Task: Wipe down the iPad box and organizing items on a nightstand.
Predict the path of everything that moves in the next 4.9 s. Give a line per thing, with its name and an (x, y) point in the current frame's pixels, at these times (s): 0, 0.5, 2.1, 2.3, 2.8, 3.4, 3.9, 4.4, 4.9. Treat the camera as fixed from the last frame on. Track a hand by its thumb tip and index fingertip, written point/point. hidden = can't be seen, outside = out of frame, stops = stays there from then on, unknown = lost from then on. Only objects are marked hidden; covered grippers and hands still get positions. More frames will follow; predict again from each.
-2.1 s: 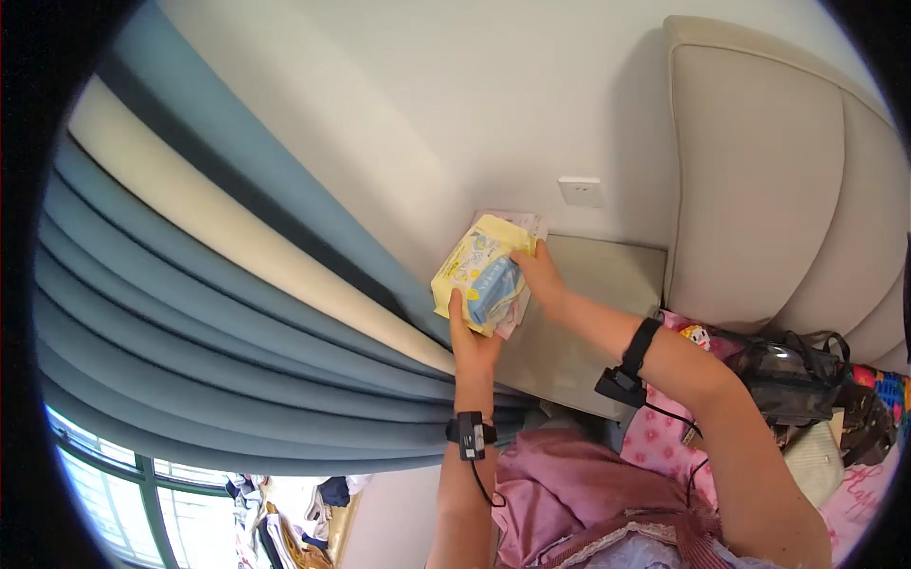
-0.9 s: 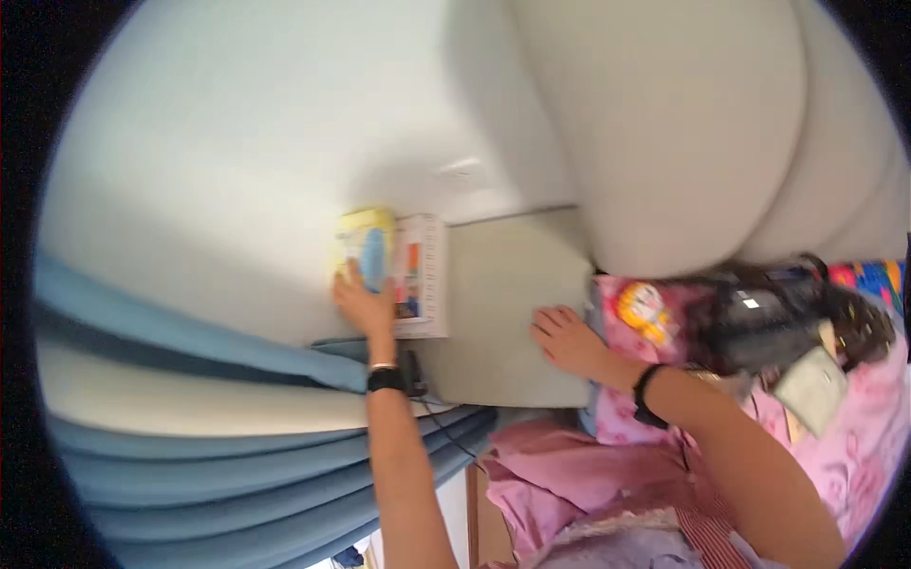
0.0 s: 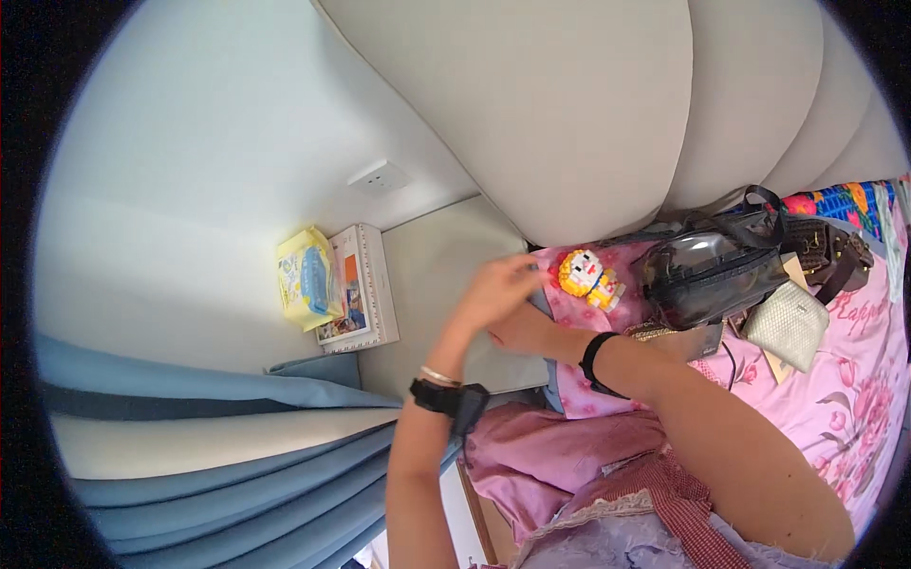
yellow block doll with red bow: (588, 279) (580, 298) (410, 217) stops
brown wallet with gold trim: (680, 341) (680, 341) (680, 341) (680, 341) (680, 341) (680, 341) (680, 341) (658, 329) (655, 358)
black translucent handbag: (712, 270) (712, 270) (712, 270) (712, 270) (712, 270) (688, 250) (702, 265) stops
left hand: (543, 283)/(534, 261) (568, 317)/(575, 270) (408, 254)/(391, 229) (450, 338)/(434, 328) (507, 410)/(511, 402) (517, 402)/(517, 394) (517, 400)/(518, 394) stops
right hand: (496, 336)/(482, 320) (483, 338)/(472, 322) (492, 344)/(476, 326) (492, 335)/(480, 322) (572, 362)/(548, 335) (729, 236)/(726, 208) (699, 328)/(706, 292) (689, 341)/(687, 297) (688, 368)/(683, 339)

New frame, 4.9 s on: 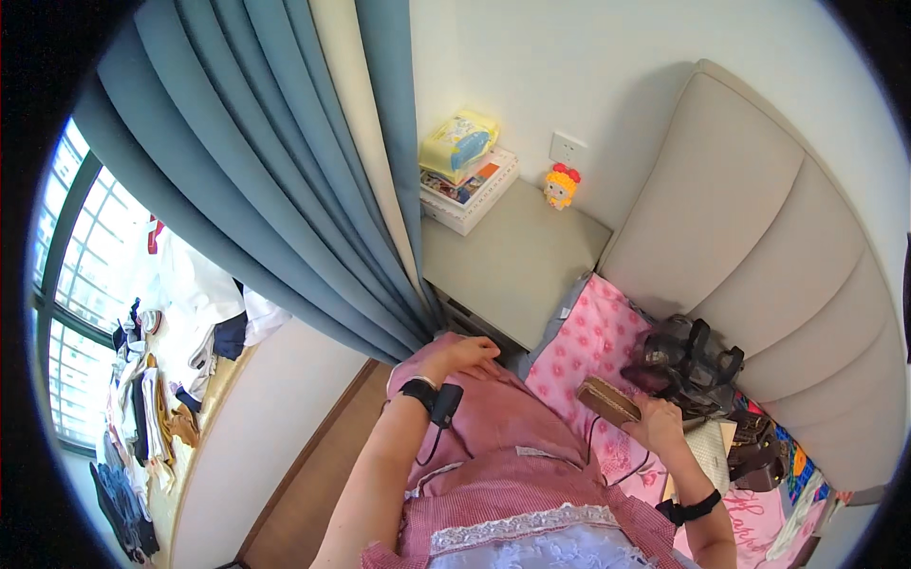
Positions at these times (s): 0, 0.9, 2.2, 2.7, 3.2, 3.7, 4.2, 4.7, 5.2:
brown wallet with gold trim: (611, 403) (499, 343) (495, 247) hidden hidden hidden (564, 284) (475, 315) (495, 317)
pale textured clutch bag: (709, 455) (700, 459) (523, 343) (498, 338) (488, 335) (497, 322) (462, 305) (485, 321) (510, 318)
left hand: (501, 349)/(500, 353) (496, 346)/(500, 341) (488, 316)/(502, 291) (433, 302)/(484, 316) (426, 307)/(477, 318) (443, 310)/(475, 322) (433, 317)/(451, 305) (449, 311)/(466, 310) (470, 306)/(485, 312)
right hand: (625, 428)/(636, 408) (692, 476)/(722, 457) (560, 358)/(552, 347) (518, 325)/(506, 325) (497, 340)/(501, 317) (510, 322)/(501, 309) (569, 289)/(585, 270) (492, 333)/(524, 277) (523, 320)/(512, 298)

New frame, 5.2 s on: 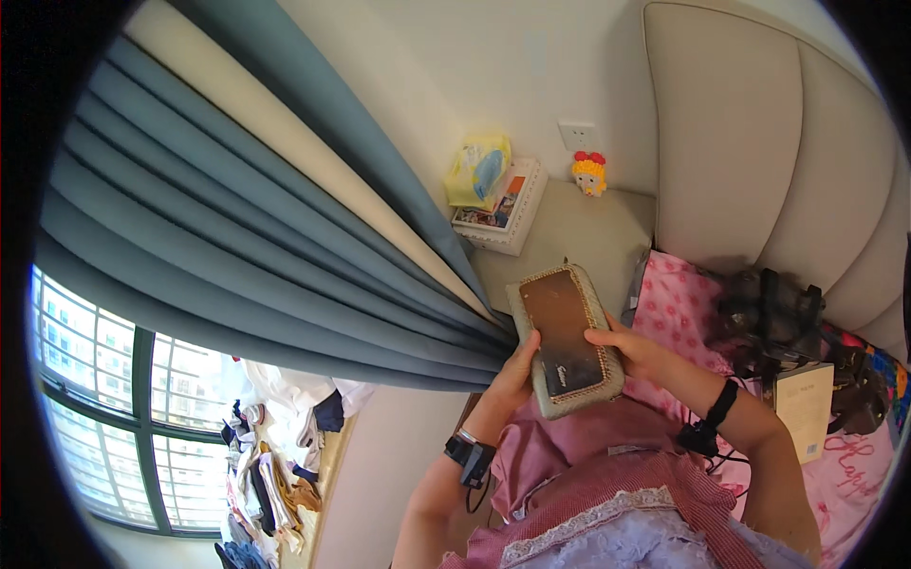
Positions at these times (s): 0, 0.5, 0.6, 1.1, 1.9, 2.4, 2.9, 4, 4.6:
yellow wet wipes pack: (480, 172) (480, 172) (480, 172) (480, 172) (480, 172) (479, 179) (499, 166) (486, 174) (465, 143)
brown wallet with gold trim: (564, 333) (578, 361) (578, 371) (564, 324) (570, 327) (558, 274) (550, 221) (537, 219) (512, 195)
pale textured clutch bag: (565, 343) (576, 366) (577, 377) (575, 336) (572, 335) (560, 283) (551, 232) (539, 230) (516, 205)
left hand: (535, 331)/(555, 329) (496, 269)/(556, 278) (507, 255)/(559, 262) (587, 358)/(614, 342) (495, 221)/(493, 217) (459, 192)/(472, 205) (487, 202)/(474, 178) (458, 176)/(467, 183) (440, 152)/(453, 152)
right hand: (585, 334)/(575, 310) (601, 354)/(586, 332) (597, 365)/(581, 341) (588, 335)/(583, 312) (583, 328)/(583, 309) (569, 271)/(570, 262) (547, 219)/(557, 217) (542, 215)/(551, 213) (514, 190)/(523, 190)

